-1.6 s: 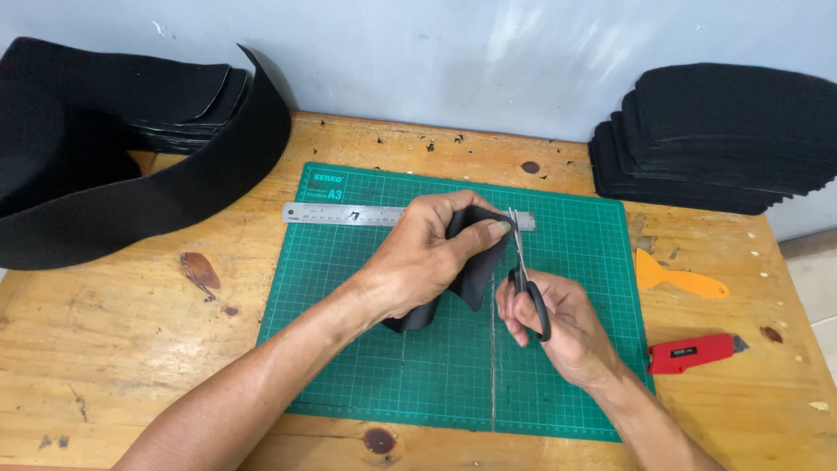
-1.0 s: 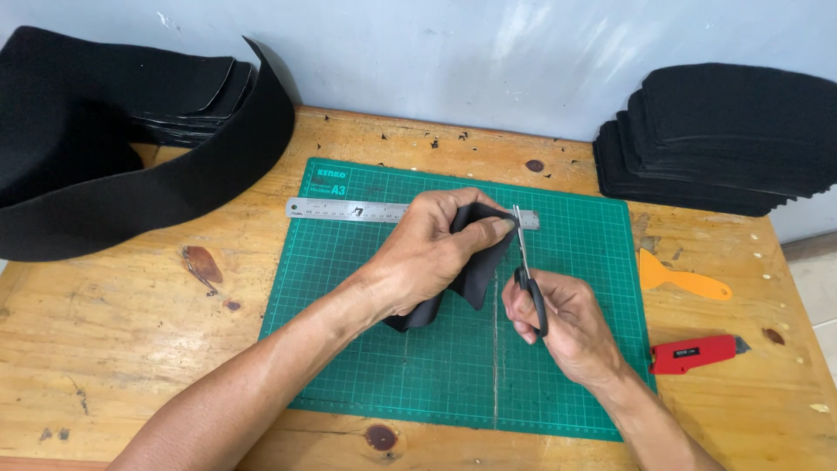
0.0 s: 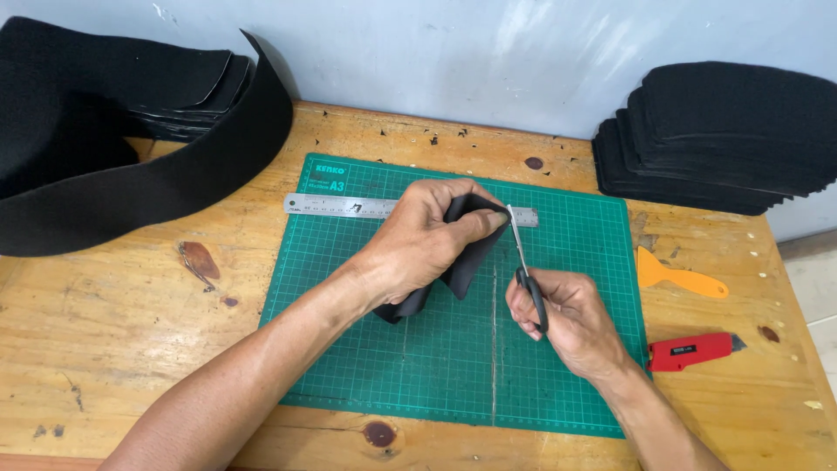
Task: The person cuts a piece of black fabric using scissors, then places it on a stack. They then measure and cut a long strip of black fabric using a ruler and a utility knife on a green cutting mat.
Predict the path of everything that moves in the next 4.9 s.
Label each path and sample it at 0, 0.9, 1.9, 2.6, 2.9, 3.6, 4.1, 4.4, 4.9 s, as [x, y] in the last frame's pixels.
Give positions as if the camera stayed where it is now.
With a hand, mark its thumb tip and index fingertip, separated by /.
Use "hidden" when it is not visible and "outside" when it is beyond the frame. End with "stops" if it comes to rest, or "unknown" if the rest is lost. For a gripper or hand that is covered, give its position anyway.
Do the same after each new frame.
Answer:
rectangular black fabric piece: [460, 263] [470, 264] [480, 266] [473, 265] [466, 263] [458, 264] [455, 265] [446, 263] [437, 265]
left hand: [492, 221]/[507, 223] [495, 218]/[510, 221] [499, 214]/[509, 216] [498, 214]/[512, 218] [498, 220]/[513, 222] [488, 221]/[502, 226] [485, 225]/[501, 228] [483, 230]/[496, 236] [480, 237]/[491, 243]
right hand: [509, 291]/[515, 312] [504, 287]/[506, 312] [504, 288]/[502, 319] [506, 289]/[508, 316] [508, 289]/[513, 316] [505, 291]/[518, 320] [501, 292]/[515, 319] [500, 294]/[521, 320] [494, 303]/[519, 328]

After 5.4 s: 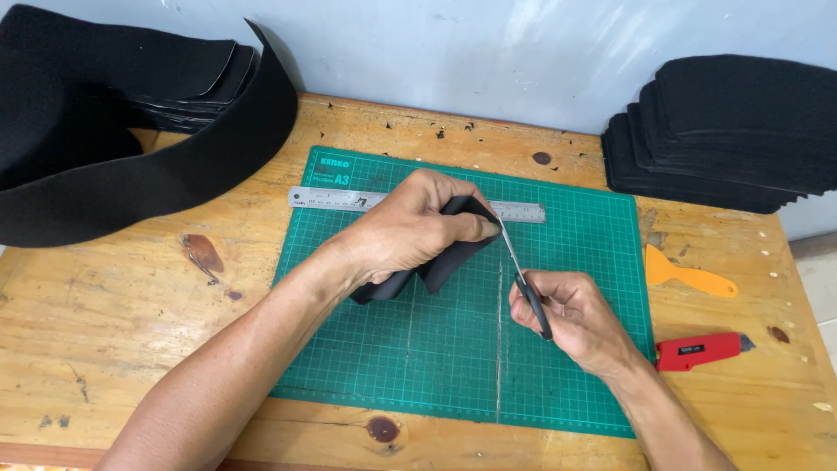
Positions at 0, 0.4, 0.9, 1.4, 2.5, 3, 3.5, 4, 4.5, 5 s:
black-handled scissors: [521, 275] [520, 274] [520, 274] [520, 272] [525, 271] [534, 263] stops
rectangular black fabric piece: [442, 260] [442, 260] [442, 260] [441, 260] [445, 259] [477, 262] [485, 265] [483, 265] [478, 264] [470, 265]
left hand: [487, 232]/[500, 243] [487, 232]/[499, 241] [485, 231]/[498, 241] [485, 233]/[495, 244] [481, 228]/[494, 239] [506, 211]/[516, 212] [514, 212]/[525, 213] [511, 215]/[523, 216] [506, 224]/[525, 224] [500, 220]/[517, 219]
right hand: [498, 301]/[521, 329] [501, 301]/[521, 327] [500, 299]/[520, 327] [500, 298]/[523, 327] [507, 294]/[536, 322] [510, 282]/[512, 303] [515, 281]/[515, 315] [516, 278]/[515, 308] [516, 284]/[518, 312] [512, 286]/[519, 312]

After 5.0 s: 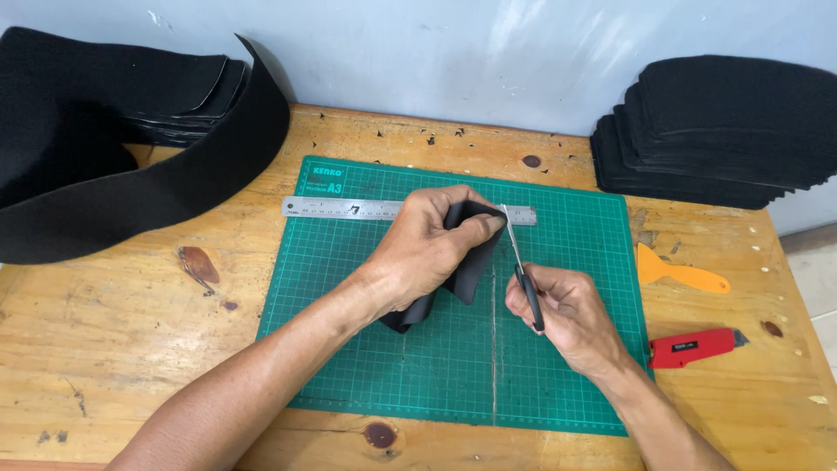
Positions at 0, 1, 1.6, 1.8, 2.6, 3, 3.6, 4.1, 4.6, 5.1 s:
black-handled scissors: [521, 267] [543, 257] [588, 256] [560, 258] [534, 265] [530, 268] stops
right hand: [504, 288]/[513, 314] [525, 271]/[531, 299] [553, 280]/[558, 242] [541, 284]/[539, 302] [522, 292]/[523, 311] [514, 293]/[521, 314] stops

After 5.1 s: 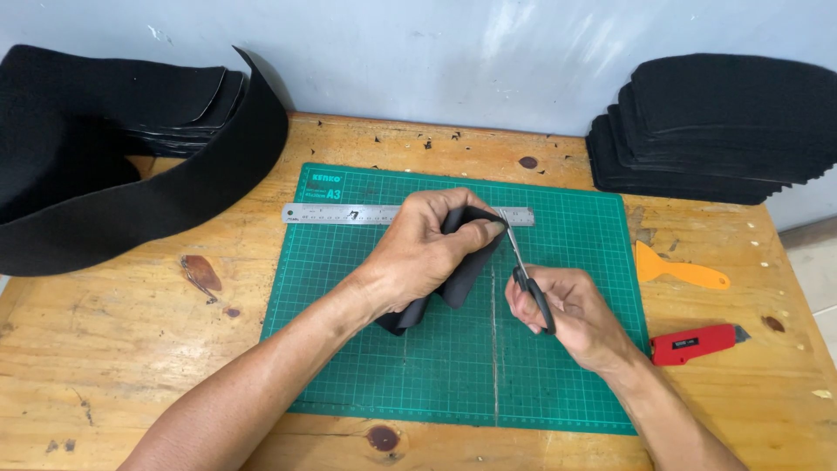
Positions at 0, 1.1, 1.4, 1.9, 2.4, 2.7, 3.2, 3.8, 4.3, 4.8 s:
black-handled scissors: [523, 270] [527, 262] [522, 269] [521, 268] [523, 269] [521, 264] [580, 226] [583, 225] [556, 250] [554, 256]
rectangular black fabric piece: [460, 271] [473, 269] [475, 273] [474, 277] [480, 279] [472, 277] [464, 266] [432, 224] [374, 268] [436, 310]
left hand: [489, 227]/[501, 229] [496, 212]/[501, 213] [495, 217]/[501, 221] [498, 221]/[503, 226] [501, 223]/[509, 227] [495, 223]/[503, 221] [490, 208]/[495, 210] [431, 157]/[412, 171] [417, 188]/[404, 197] [500, 256]/[486, 259]
right hand: [510, 296]/[518, 319] [510, 288]/[521, 307] [493, 290]/[510, 314] [501, 293]/[518, 319] [501, 293]/[519, 321] [505, 286]/[521, 317] [570, 246]/[587, 239] [563, 258]/[614, 230] [543, 285]/[571, 283] [523, 272]/[530, 281]

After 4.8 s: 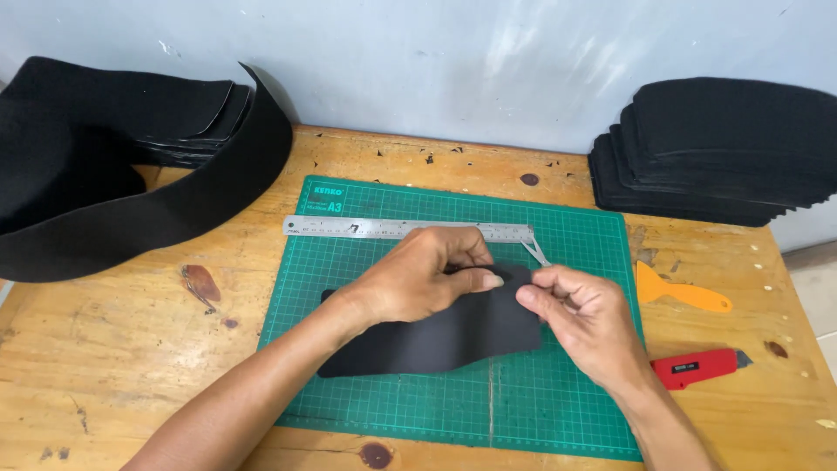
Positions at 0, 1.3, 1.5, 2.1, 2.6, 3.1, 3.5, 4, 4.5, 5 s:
black-handled scissors: [540, 259] [540, 259] [540, 259] [540, 259] [540, 259] [540, 259] [540, 259] [532, 330] [551, 333] [588, 312]
rectangular black fabric piece: [432, 330] [522, 201] [526, 203] [538, 203] [683, 165] [731, 124] [722, 119] stops
steel ruler: [405, 229] [405, 229] [405, 229] [405, 229] [405, 229] [405, 229] [405, 229] [411, 240] [398, 229] [343, 196]
left hand: [497, 278]/[483, 280] [425, 194]/[421, 168] [422, 187]/[419, 181] [437, 196]/[430, 194] [606, 151]/[586, 145] [672, 109]/[658, 97] [525, 207]/[529, 193] [419, 244]/[422, 225] [409, 226]/[404, 226] [343, 192]/[361, 190]
right hand: [520, 293]/[527, 302] [610, 237]/[644, 224] [613, 236]/[642, 227] [643, 229]/[670, 228] outside outside [656, 240]/[667, 236] [519, 371]/[554, 330] [556, 360]/[578, 340] [591, 336]/[611, 319]

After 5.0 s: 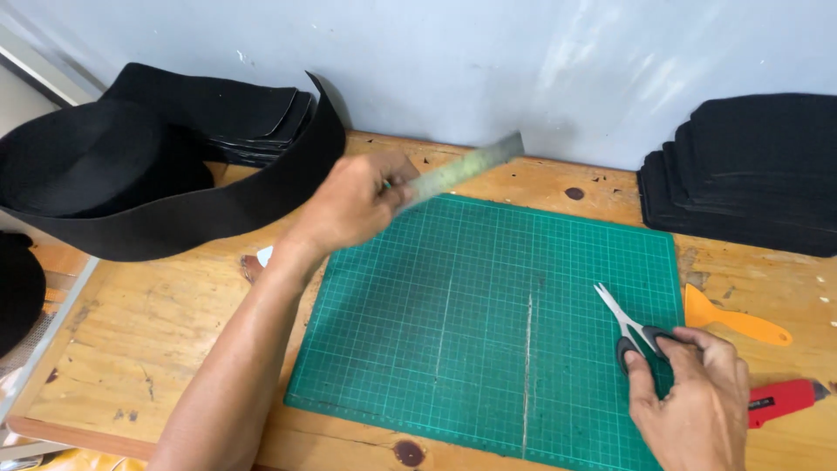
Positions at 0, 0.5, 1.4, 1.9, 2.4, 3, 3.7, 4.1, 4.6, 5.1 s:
black-handled scissors: [632, 330] [671, 302] [652, 253] stops
steel ruler: [399, 198] [452, 247] [485, 242] [478, 243] [504, 232] [518, 237] stops
long black fabric strip on a roll: [233, 209] [233, 209] [233, 209] [222, 210] [271, 236] [336, 307] [409, 320] [434, 326] [419, 331] [416, 337]
left hand: [398, 193]/[414, 193] [467, 239]/[479, 242] [490, 250]/[493, 239] [332, 151]/[292, 111] [365, 236]/[372, 232] [432, 366]/[447, 357] [230, 238]/[216, 240] [323, 354]/[307, 272] [304, 356]/[287, 329] [472, 390]/[477, 312]
right hand: [634, 355]/[657, 339] [674, 331]/[708, 323] [575, 288]/[566, 272] [585, 284]/[584, 276] [614, 279]/[612, 270] [498, 330]/[501, 287] [621, 365]/[633, 323] [668, 379]/[641, 349] [640, 384]/[635, 365] [646, 384]/[641, 364]

